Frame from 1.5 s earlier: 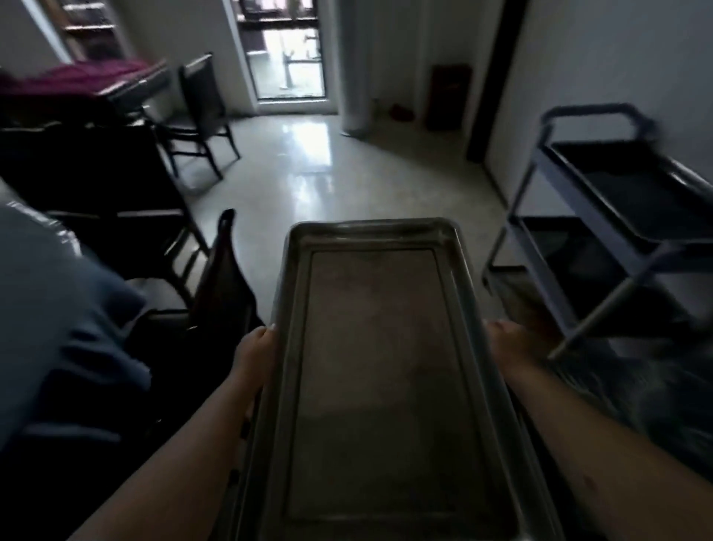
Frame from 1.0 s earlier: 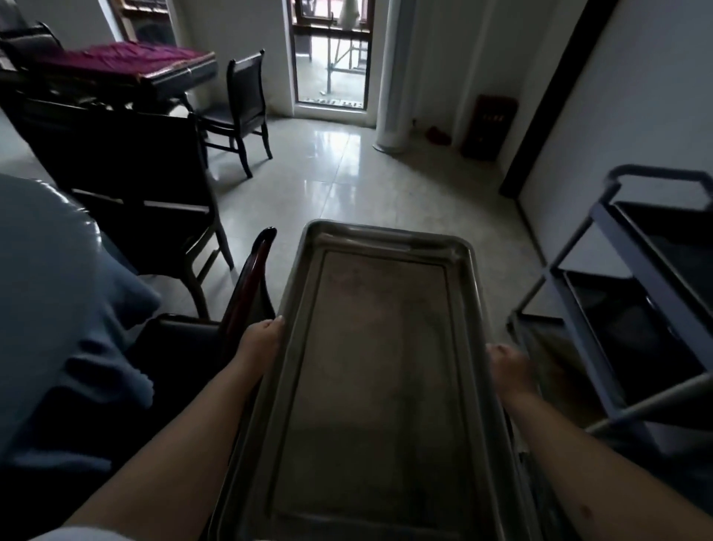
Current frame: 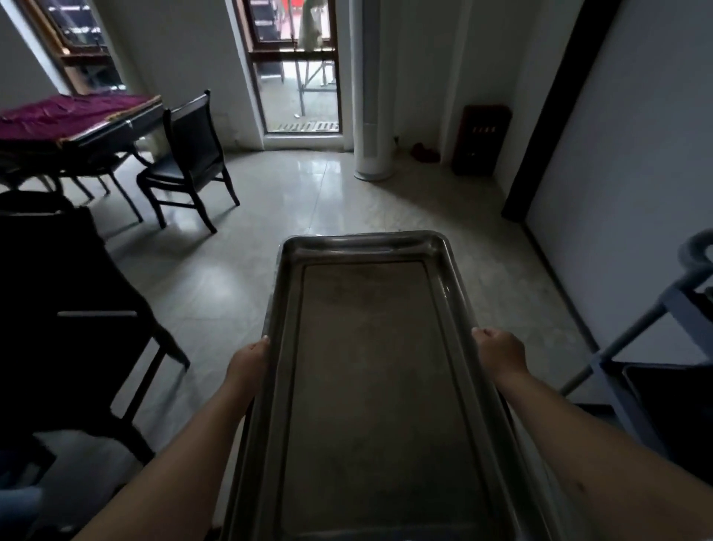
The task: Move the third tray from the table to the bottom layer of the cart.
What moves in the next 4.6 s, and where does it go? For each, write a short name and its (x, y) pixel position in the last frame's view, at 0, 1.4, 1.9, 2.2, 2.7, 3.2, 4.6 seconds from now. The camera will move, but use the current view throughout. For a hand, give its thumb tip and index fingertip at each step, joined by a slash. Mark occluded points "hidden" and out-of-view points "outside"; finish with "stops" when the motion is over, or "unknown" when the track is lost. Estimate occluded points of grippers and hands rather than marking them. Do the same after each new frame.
rectangular steel tray: (377, 396) (508, 453) (550, 491) (569, 496) (576, 485) (582, 482) (624, 483)
right hand: (475, 331)/(473, 346) outside outside outside outside outside (596, 514)/(599, 520)

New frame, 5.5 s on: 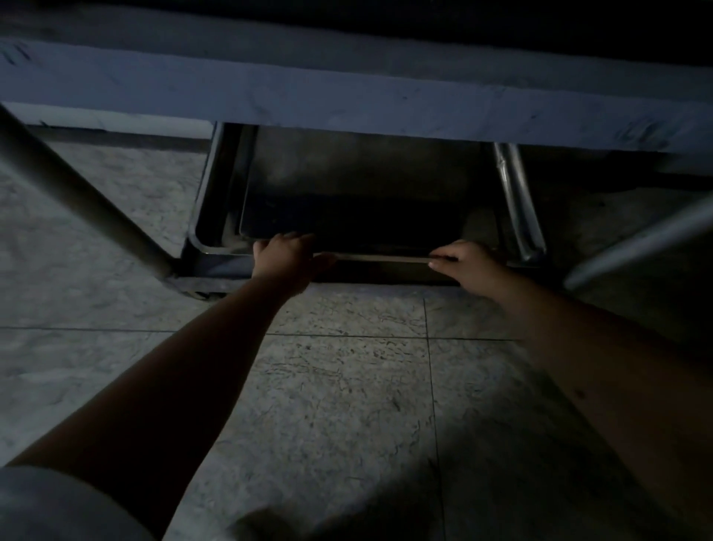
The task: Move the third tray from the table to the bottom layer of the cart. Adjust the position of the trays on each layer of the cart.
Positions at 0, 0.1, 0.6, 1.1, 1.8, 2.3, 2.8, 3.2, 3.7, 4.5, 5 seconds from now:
rectangular steel tray: (365, 190) (365, 190) (401, 207) stops
left hand: (332, 253)/(320, 246) (331, 252)/(318, 246) (389, 321)/(343, 239) unknown
right hand: (427, 263)/(427, 258) (428, 262)/(428, 257) (435, 336)/(471, 256) unknown

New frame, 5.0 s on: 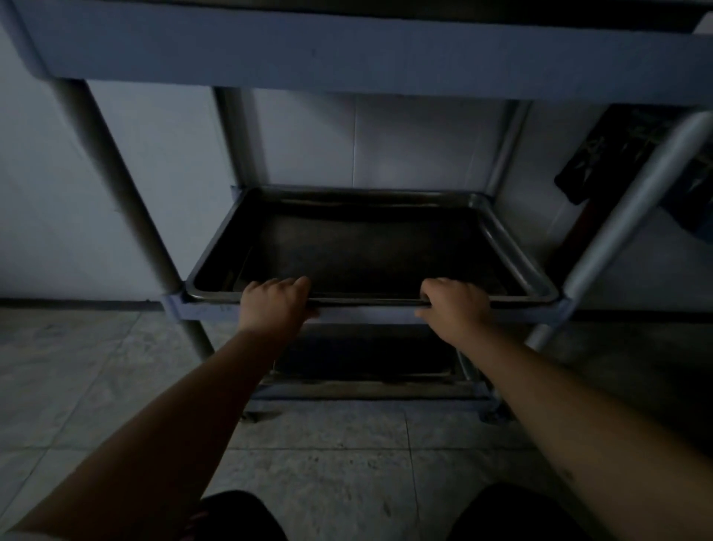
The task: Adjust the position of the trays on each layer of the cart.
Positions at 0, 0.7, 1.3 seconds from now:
rectangular steel tray: (368, 355) (368, 355) (347, 343)
left hand: (319, 314)/(302, 299) (324, 403)/(319, 350) (310, 410)/(298, 390)
right hand: (415, 306)/(424, 298) (384, 407)/(385, 363) (382, 407)/(388, 391)

